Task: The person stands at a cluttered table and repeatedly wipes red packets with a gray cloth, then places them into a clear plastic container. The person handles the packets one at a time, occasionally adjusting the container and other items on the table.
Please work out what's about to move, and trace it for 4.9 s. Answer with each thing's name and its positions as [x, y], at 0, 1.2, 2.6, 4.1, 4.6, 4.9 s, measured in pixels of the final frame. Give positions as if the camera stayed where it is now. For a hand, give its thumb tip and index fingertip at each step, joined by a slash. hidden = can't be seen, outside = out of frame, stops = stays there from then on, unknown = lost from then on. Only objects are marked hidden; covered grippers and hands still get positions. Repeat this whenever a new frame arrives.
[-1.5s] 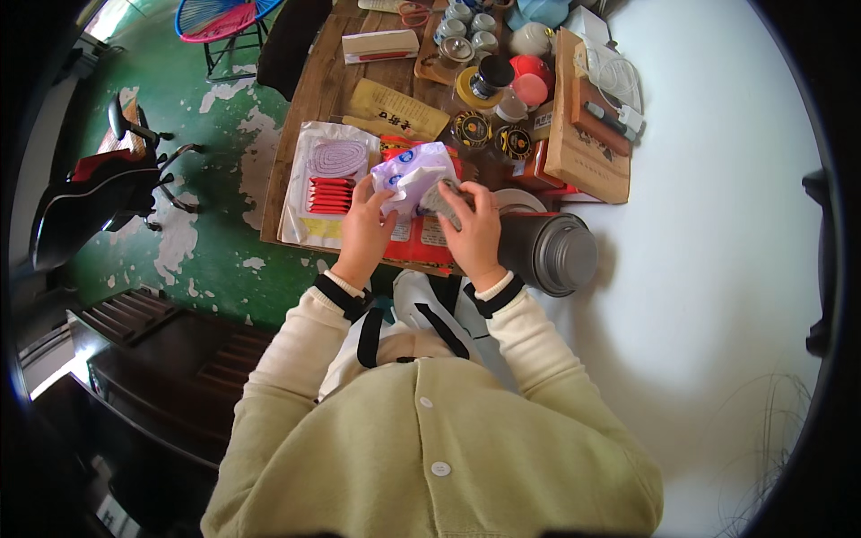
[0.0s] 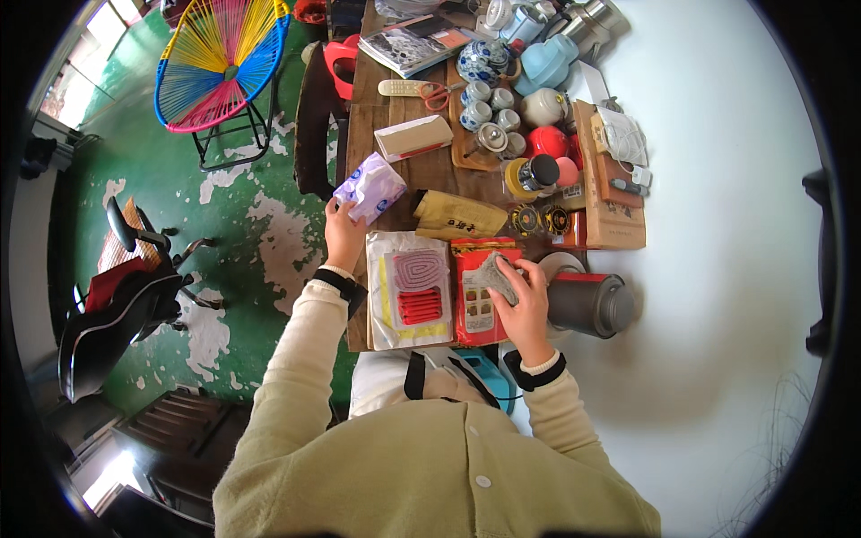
gray cloth: [494, 276] [475, 265] [470, 248] [485, 304] [475, 340] [477, 286]
left hand: [362, 218]/[354, 203] [460, 329]/[460, 285] [469, 262]/[462, 233] [476, 317]/[490, 290] [464, 351]/[481, 329] [473, 302]/[483, 276]
right hand: [494, 290]/[501, 260] [483, 278]/[480, 253] [502, 302]/[501, 286] [487, 309]/[486, 266] stops

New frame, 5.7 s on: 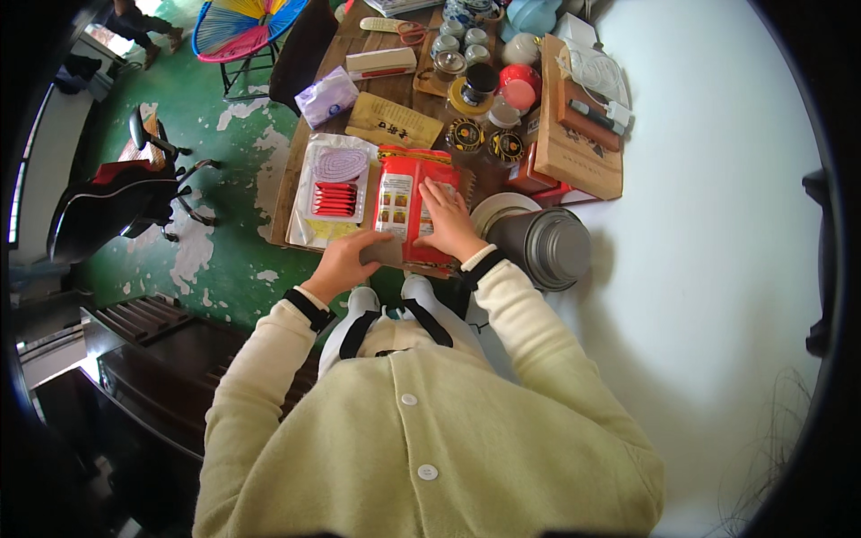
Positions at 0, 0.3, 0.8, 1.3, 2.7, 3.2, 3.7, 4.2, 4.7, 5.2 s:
gray cloth: [383, 250] [378, 204] [397, 192] [400, 177] [403, 229] [402, 207] [404, 217] stops
purple spiral coil: [340, 164] [340, 164] [340, 164] [340, 164] [340, 164] [340, 164] [349, 163] [320, 140] [331, 123] [341, 118]
left hand: [376, 264]/[388, 231] [382, 213]/[371, 183] [396, 221]/[379, 190] [396, 260]/[383, 212] [386, 256]/[378, 222] [334, 195]/[313, 169] [353, 183]/[350, 159] [327, 161]/[326, 145] [338, 141]/[333, 125] [342, 134]/[342, 121]
right hand: [417, 239]/[423, 184] [387, 223]/[392, 184] [396, 201]/[404, 168] [405, 192]/[400, 160] [412, 242]/[400, 206] [409, 222]/[402, 186] [407, 234]/[403, 200] [408, 233]/[407, 200] stops

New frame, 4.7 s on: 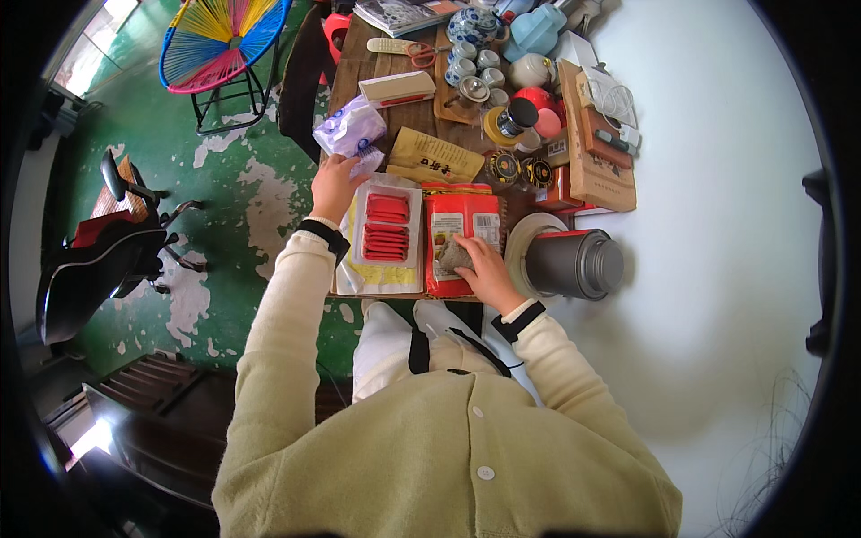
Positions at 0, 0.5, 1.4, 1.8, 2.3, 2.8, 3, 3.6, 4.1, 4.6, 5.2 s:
gray cloth: [456, 257] [455, 257] [447, 254] [487, 231] [485, 214] [474, 212] [466, 217] [501, 211] [500, 221] [452, 216] [447, 224]
clear plastic tray: [386, 226] [386, 226] [388, 232] [398, 238] [470, 243] [471, 246] [470, 245] [478, 248] [462, 242] [417, 246] [353, 232]
stack of small red packets: [385, 242] [385, 242] [393, 250] [414, 261] [489, 268] [495, 270] [493, 273] [509, 277] [490, 268] [451, 277] [392, 263]
few small red packets: [387, 208] [387, 208] [384, 214] [390, 216] [457, 227] [456, 230] [453, 229] [470, 231] [453, 225] [406, 231] [364, 218]
left hand: [366, 177]/[357, 160] [364, 168]/[362, 154] [359, 230]/[355, 236] [357, 241]/[359, 238] [437, 244]/[435, 246] [436, 248]/[434, 251] [436, 247]/[434, 249] [434, 241]/[416, 232] [428, 243]/[409, 237] [382, 248]/[366, 236] [350, 230]/[315, 207]
right hand: [458, 270]/[457, 237] [459, 273]/[458, 238] [452, 266]/[454, 234] [485, 247]/[503, 210] [483, 231]/[498, 198] [475, 228]/[483, 199] [471, 233]/[477, 204] [501, 225]/[511, 196] [499, 233]/[512, 208] [451, 229]/[459, 202] [448, 233]/[454, 208]

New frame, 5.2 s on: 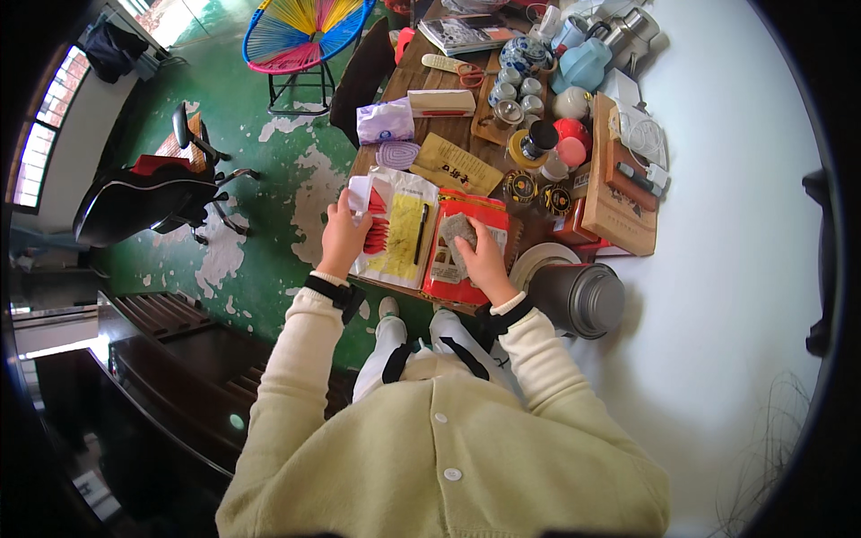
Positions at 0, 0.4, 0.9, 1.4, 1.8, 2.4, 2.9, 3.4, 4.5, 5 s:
gray cloth: [457, 231] [468, 236] [465, 241] [422, 212] [392, 216] [398, 223] [389, 232] [383, 245] [385, 225] [403, 230]
clear plastic tray: [363, 213] [406, 218] [369, 202] [396, 235] [388, 247] [390, 249] [358, 221] [376, 218] [351, 214] [358, 222]
stack of small red packets: [375, 234] [409, 253] [398, 276] stops
few small red packets: [377, 203] [424, 228] [422, 221] stops
left hand: [368, 216]/[344, 190] [411, 242]/[388, 199] [376, 227]/[352, 190] [383, 254]/[358, 210] [382, 265]/[362, 217] [377, 266]/[364, 221] [349, 237]/[347, 218] [367, 241]/[363, 220] [339, 229]/[363, 225] [355, 240]/[369, 236]
right hand: [456, 239]/[468, 218] [467, 244]/[481, 223] [462, 249]/[476, 226] [423, 227]/[439, 195] [390, 226]/[401, 203] [410, 240]/[397, 227] [397, 248]/[392, 222] [378, 258]/[377, 241] [385, 245]/[391, 207] [409, 245]/[409, 212]

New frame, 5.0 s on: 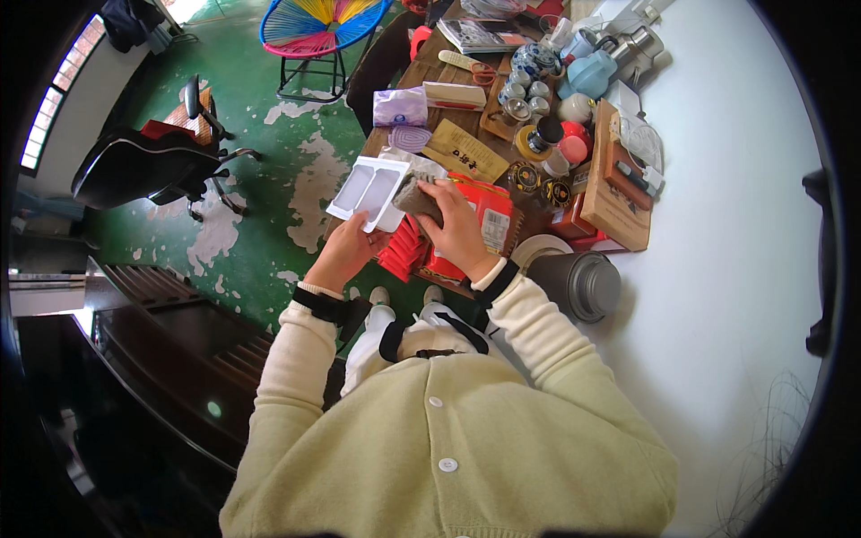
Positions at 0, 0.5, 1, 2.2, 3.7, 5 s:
gray cloth: [416, 200] [470, 202] [493, 222] [482, 221] [481, 217] [434, 179]
clear plastic tray: [370, 192] [384, 173] [382, 172] [382, 164] stops
few small red packets: [431, 197] [431, 197] [431, 197] [432, 198] [443, 180] [413, 178]
left hand: [365, 211]/[378, 209] [372, 190]/[376, 192] [364, 175]/[356, 172] [404, 220]/[429, 208] [431, 179]/[433, 182] [395, 176]/[407, 172]
right hand: [420, 216]/[423, 184] [471, 217]/[483, 186] [492, 237]/[510, 208] [480, 235]/[495, 209] [478, 229]/[495, 203] [435, 200]/[449, 159]

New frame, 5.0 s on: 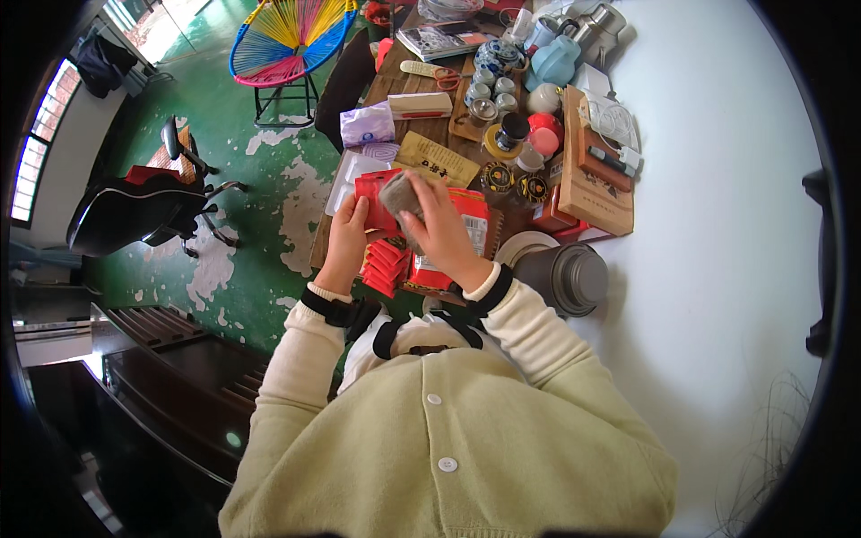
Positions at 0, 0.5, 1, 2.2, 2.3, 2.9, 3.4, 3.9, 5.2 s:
gray cloth: [400, 195] [436, 198] [438, 200] [417, 196] [429, 187] [441, 194] [445, 194] [439, 193] [454, 211]
few small red packets: [378, 198] [397, 205] [393, 202] [399, 211] [403, 209] [385, 187] [386, 197] [386, 197] [387, 227]
left hand: [364, 196]/[376, 190] [376, 200]/[390, 193] [366, 196]/[383, 190] [406, 222]/[413, 208] [405, 221]/[412, 210] [383, 198]/[394, 190] [378, 201]/[389, 192] [385, 202]/[390, 192] [388, 235]/[389, 219]
right hand: [404, 216]/[411, 173] [422, 212]/[440, 172] [428, 212]/[454, 173] [414, 214]/[426, 171] [424, 203]/[441, 162] [417, 215]/[444, 171] [421, 207]/[448, 171] [431, 201]/[452, 171] [449, 220]/[460, 188]

